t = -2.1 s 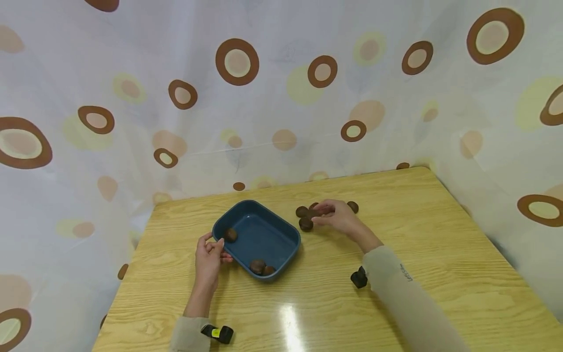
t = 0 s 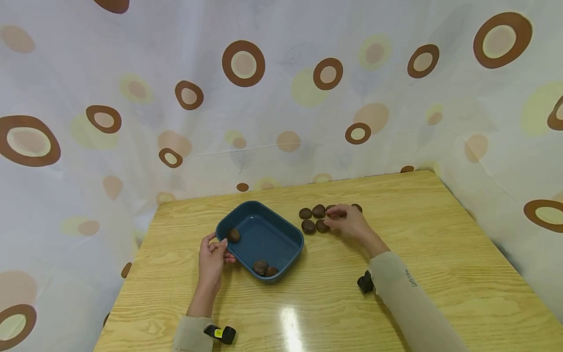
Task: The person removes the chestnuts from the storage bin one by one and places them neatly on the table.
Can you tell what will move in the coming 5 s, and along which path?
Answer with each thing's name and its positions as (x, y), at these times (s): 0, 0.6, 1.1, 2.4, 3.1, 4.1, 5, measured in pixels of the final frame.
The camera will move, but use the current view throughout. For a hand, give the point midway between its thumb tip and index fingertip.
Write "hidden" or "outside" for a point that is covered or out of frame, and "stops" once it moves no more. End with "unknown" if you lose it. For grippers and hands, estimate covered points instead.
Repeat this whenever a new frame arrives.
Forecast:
brown chestnut: (234, 236) (234, 236) (234, 236) (245, 243) (245, 239) (258, 227) (301, 219)
right hand: (330, 215) (294, 209) (257, 220) (244, 244) (244, 243) (262, 226) (305, 217)

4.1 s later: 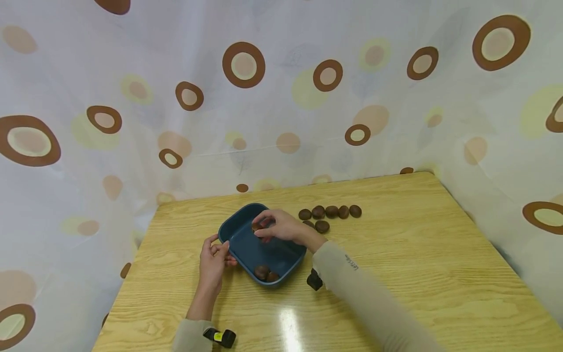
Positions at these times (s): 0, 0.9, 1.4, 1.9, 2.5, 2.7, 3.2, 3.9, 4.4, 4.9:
brown chestnut: (258, 228) (301, 219) (322, 214) (337, 215) (336, 222) (335, 223) (334, 224) (334, 225) stops
right hand: (262, 227) (304, 218) (324, 212) (335, 213) (336, 220) (336, 220) (336, 221) (337, 220) (341, 214) (322, 212)

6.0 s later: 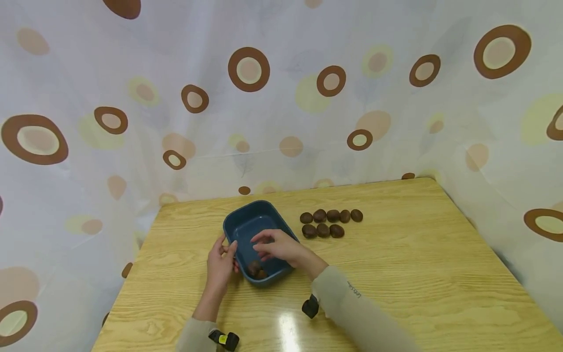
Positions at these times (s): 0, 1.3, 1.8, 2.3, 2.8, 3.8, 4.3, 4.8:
brown chestnut: (253, 268) (253, 263) (254, 262) (253, 259) (252, 255) (273, 233) (294, 225) (325, 221)
right hand: (261, 241) (257, 260) (258, 262) (257, 258) (256, 249) (279, 227) (300, 218) (330, 214)

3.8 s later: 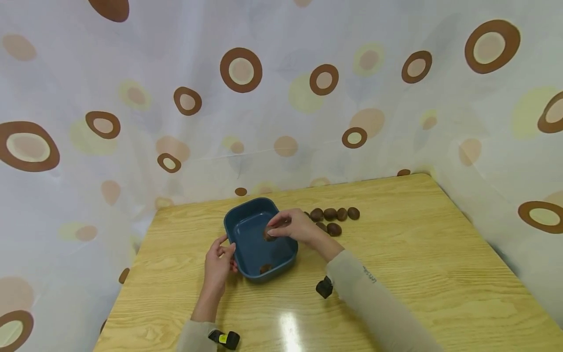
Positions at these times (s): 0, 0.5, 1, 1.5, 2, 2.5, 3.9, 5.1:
brown chestnut: (269, 234) (290, 225) (322, 220) (344, 219) (352, 221) (349, 224) (348, 227) (348, 228)
right hand: (276, 227) (297, 218) (327, 213) (348, 212) (355, 214) (353, 217) (353, 220) (354, 211)

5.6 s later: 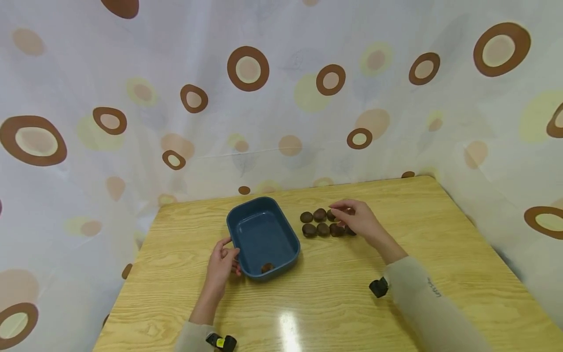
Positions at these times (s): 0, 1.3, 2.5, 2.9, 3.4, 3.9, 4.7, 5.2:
brown chestnut: (267, 267) (267, 267) hidden hidden (257, 259) (254, 255) (262, 244) (271, 239)
right hand: (335, 208) (265, 237) (260, 263) (260, 262) (261, 262) (258, 258) (268, 243) (278, 237)

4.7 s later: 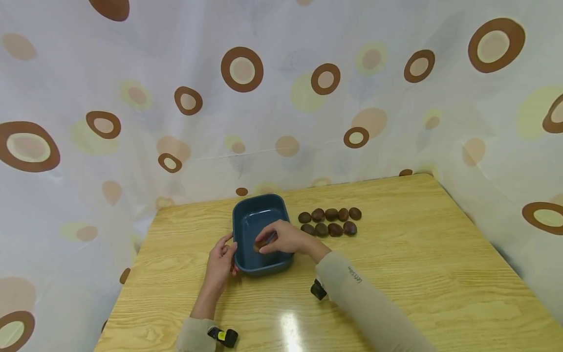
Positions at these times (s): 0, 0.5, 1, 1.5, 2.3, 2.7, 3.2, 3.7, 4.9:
brown chestnut: (259, 245) (268, 241) (285, 232) (303, 227) (344, 218) (357, 216) (363, 220) (363, 225) (362, 226)
right hand: (265, 245) (275, 238) (291, 229) (308, 224) (346, 216) (359, 214) (365, 216) (364, 220) (363, 222)

